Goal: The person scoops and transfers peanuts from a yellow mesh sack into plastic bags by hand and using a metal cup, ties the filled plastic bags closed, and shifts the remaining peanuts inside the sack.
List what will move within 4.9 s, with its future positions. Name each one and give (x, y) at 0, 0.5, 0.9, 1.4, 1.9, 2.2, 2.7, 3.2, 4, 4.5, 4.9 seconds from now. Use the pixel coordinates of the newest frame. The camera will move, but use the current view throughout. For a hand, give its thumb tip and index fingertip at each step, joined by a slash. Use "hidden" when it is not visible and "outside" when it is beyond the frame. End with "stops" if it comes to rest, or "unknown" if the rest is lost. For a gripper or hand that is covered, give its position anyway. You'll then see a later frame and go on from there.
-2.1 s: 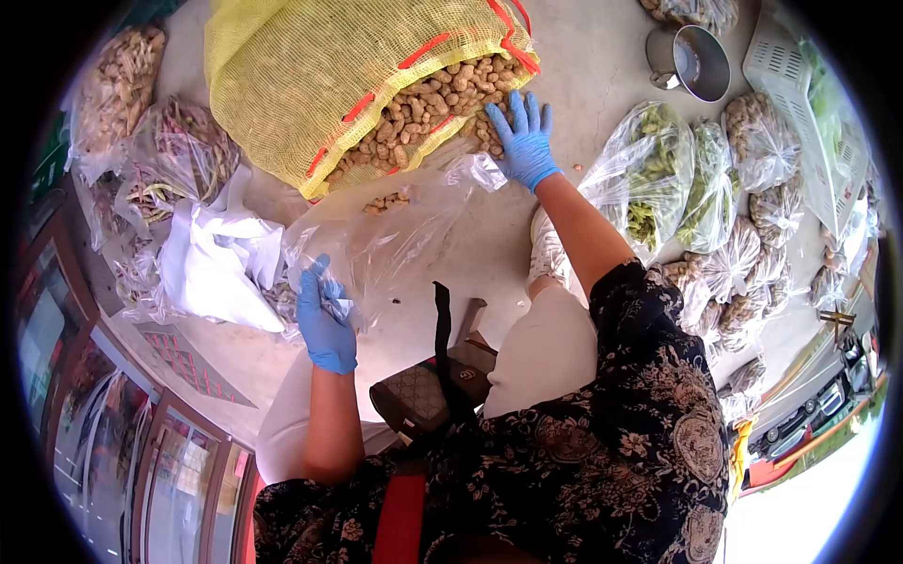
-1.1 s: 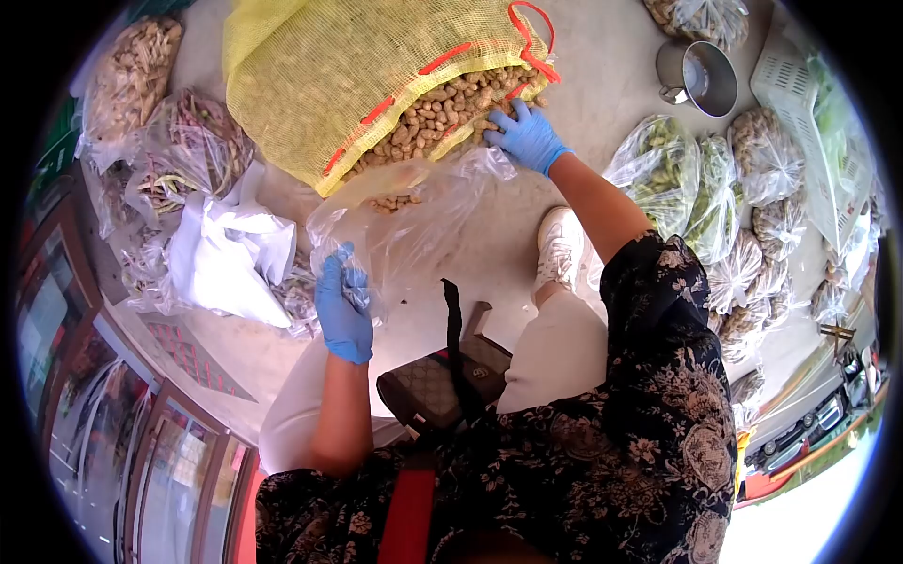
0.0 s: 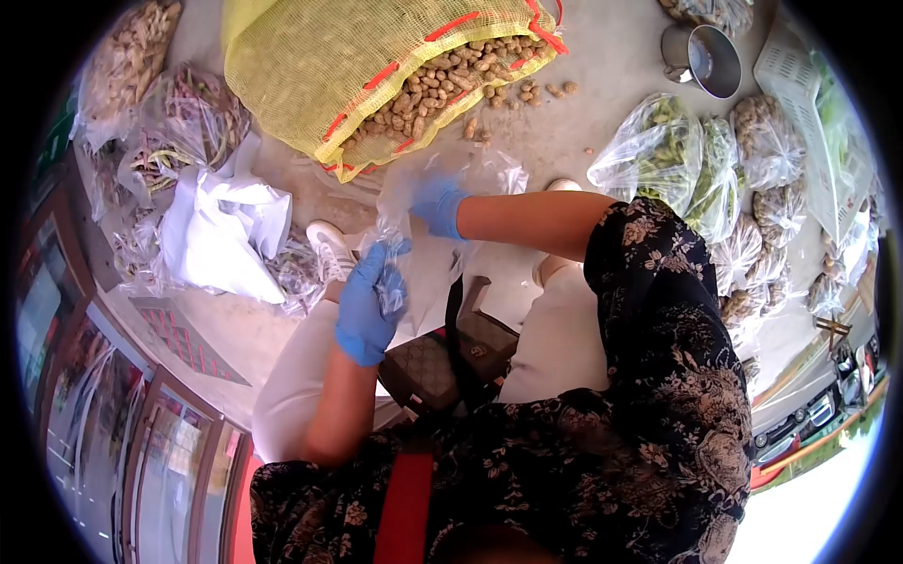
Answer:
clear plastic bag: (430, 226) (430, 261) (434, 257) (423, 261) (408, 252) (418, 237) (431, 231) (423, 246) (417, 242) (404, 248) (410, 239)
left hand: (375, 247)/(392, 242) (405, 287)/(423, 291) (380, 268)/(397, 265) (355, 257)/(375, 249) (353, 252)/(375, 244) (361, 245)/(383, 237) (370, 239)/(391, 230) (368, 244)/(382, 232) (358, 248)/(375, 239) (345, 257)/(361, 246) (354, 253)/(373, 244)
right hand: (423, 218)/(411, 206) (456, 182)/(446, 162) (456, 161)/(444, 153) (441, 198)/(431, 188) (488, 124)/(497, 114) (481, 118)/(490, 78) (525, 79)/(527, 67) (445, 202)/(450, 206) (522, 109)/(517, 99) (432, 165)/(423, 151) (421, 148)/(409, 138)

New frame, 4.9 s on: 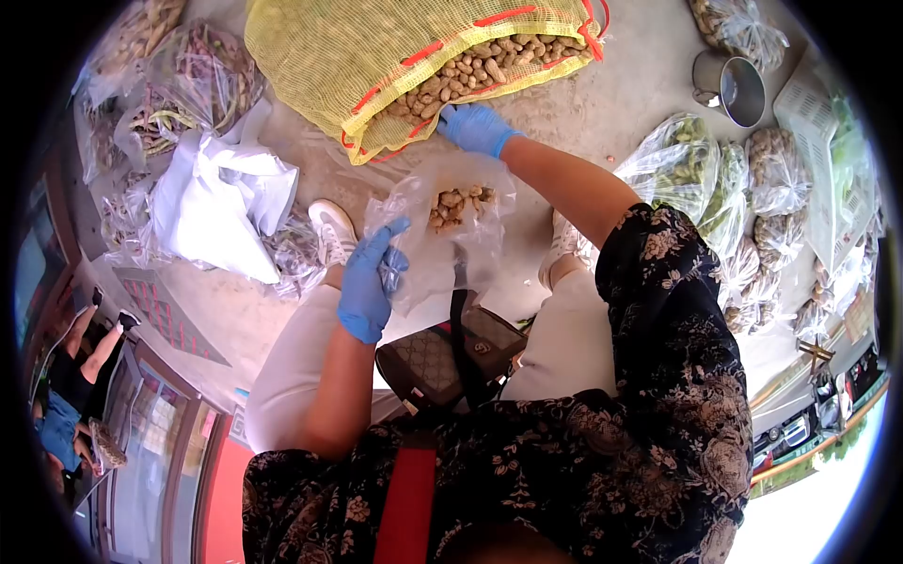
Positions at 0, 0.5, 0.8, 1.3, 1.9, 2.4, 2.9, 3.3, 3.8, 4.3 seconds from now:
clear plastic bag: (444, 223) (453, 228) (450, 234) (449, 236) (435, 242) (500, 223) (600, 128) (571, 139) (612, 102) (580, 112)
left hand: (383, 232)/(403, 224) (400, 236)/(420, 230) (422, 260)/(440, 257) (414, 252)/(435, 249) (373, 232)/(392, 222) (424, 227)/(444, 226) (536, 139)/(543, 142) (441, 160)/(433, 150) (632, 136)/(632, 130) (456, 66)/(473, 77)
right hand: (454, 130)/(442, 119) (442, 170)/(431, 162) (440, 166)/(418, 154) (432, 151)/(400, 147) (508, 167)/(493, 156) (580, 217)/(573, 176) (660, 108)/(663, 97) (613, 127)/(609, 104) (642, 154)/(650, 144) (553, 54)/(545, 60)

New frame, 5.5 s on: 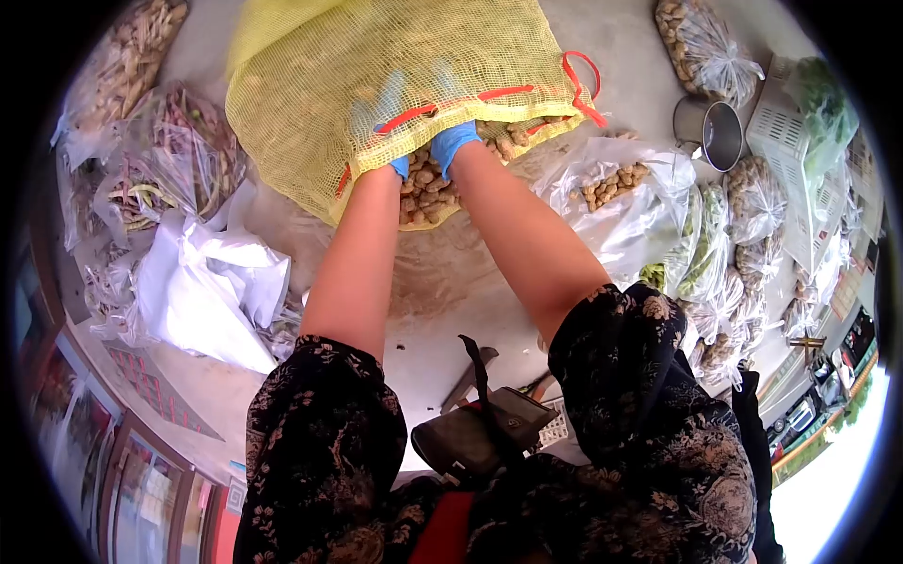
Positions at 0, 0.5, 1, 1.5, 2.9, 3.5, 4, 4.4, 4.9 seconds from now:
yellow mesh sack of peanuts: (395, 96) (516, 99) (516, 99) (443, 109) (359, 114) (364, 125) (368, 122) (408, 90) (408, 90)
clear plastic bag: (614, 197) (614, 197) (614, 197) (614, 211) (604, 184) (604, 184) (604, 184) (604, 184) (597, 187)
double handful of peanuts: (420, 138) (588, 170) (633, 190) hidden hidden hidden hidden hidden hidden
double handful of peanuts: hidden hidden hidden hidden hidden hidden (418, 180) (605, 183) (621, 190)
left hand: (393, 86)/(389, 90) (565, 136)/(562, 130) (636, 192)/(630, 172) (438, 172)/(452, 179) (348, 130)/(317, 132) (373, 147)/(356, 147) (379, 138)/(398, 132) (584, 147)/(572, 133) (604, 222)/(599, 192)
right hand: (443, 82)/(425, 73) (616, 137)/(594, 131) (649, 185)/(650, 172) (650, 162)/(631, 167) (412, 65)/(421, 44) (396, 134)/(408, 111) (416, 147)/(416, 135) (634, 161)/(621, 152) (654, 195)/(664, 176)

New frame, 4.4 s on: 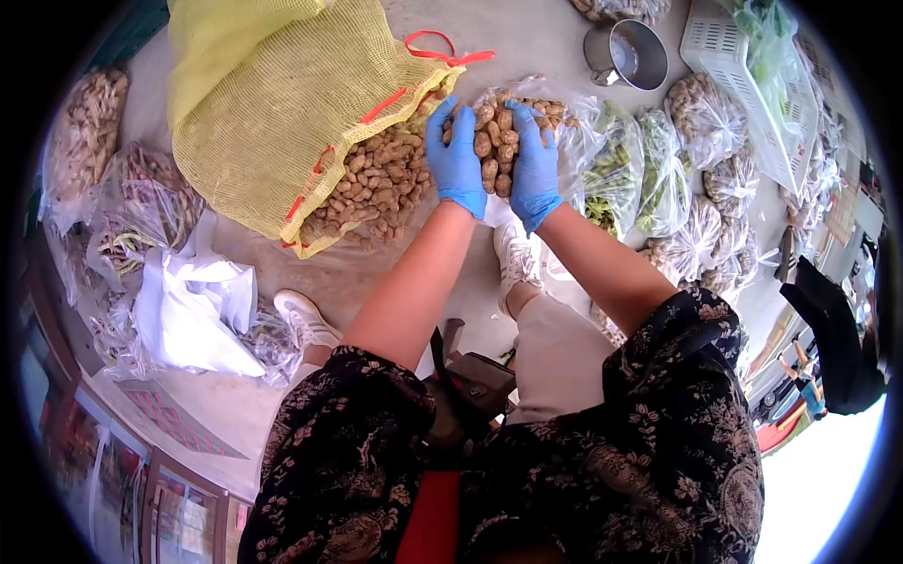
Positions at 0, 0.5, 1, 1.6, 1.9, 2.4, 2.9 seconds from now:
yellow mesh sack of peanuts: (299, 116) (299, 116) (299, 116) (299, 116) (294, 131) (256, 128) (268, 126)
clear plastic bag: (536, 130) (520, 149) (525, 154) (562, 132) (569, 112) stops
double handful of peanuts: (495, 144) (529, 146) hidden hidden hidden hidden hidden
left hand: (459, 113)/(451, 103) (517, 184)/(504, 154) (450, 204)/(454, 197) (469, 204)/(481, 185) (318, 209)/(318, 203) (288, 172)/(291, 159) (200, 145)/(198, 145)
right hand: (516, 112)/(505, 107) (565, 142)/(573, 119) (636, 90)/(623, 93) (672, 73)/(665, 76) (464, 120)/(443, 113) (259, 107)/(249, 92) (272, 93)/(270, 79)

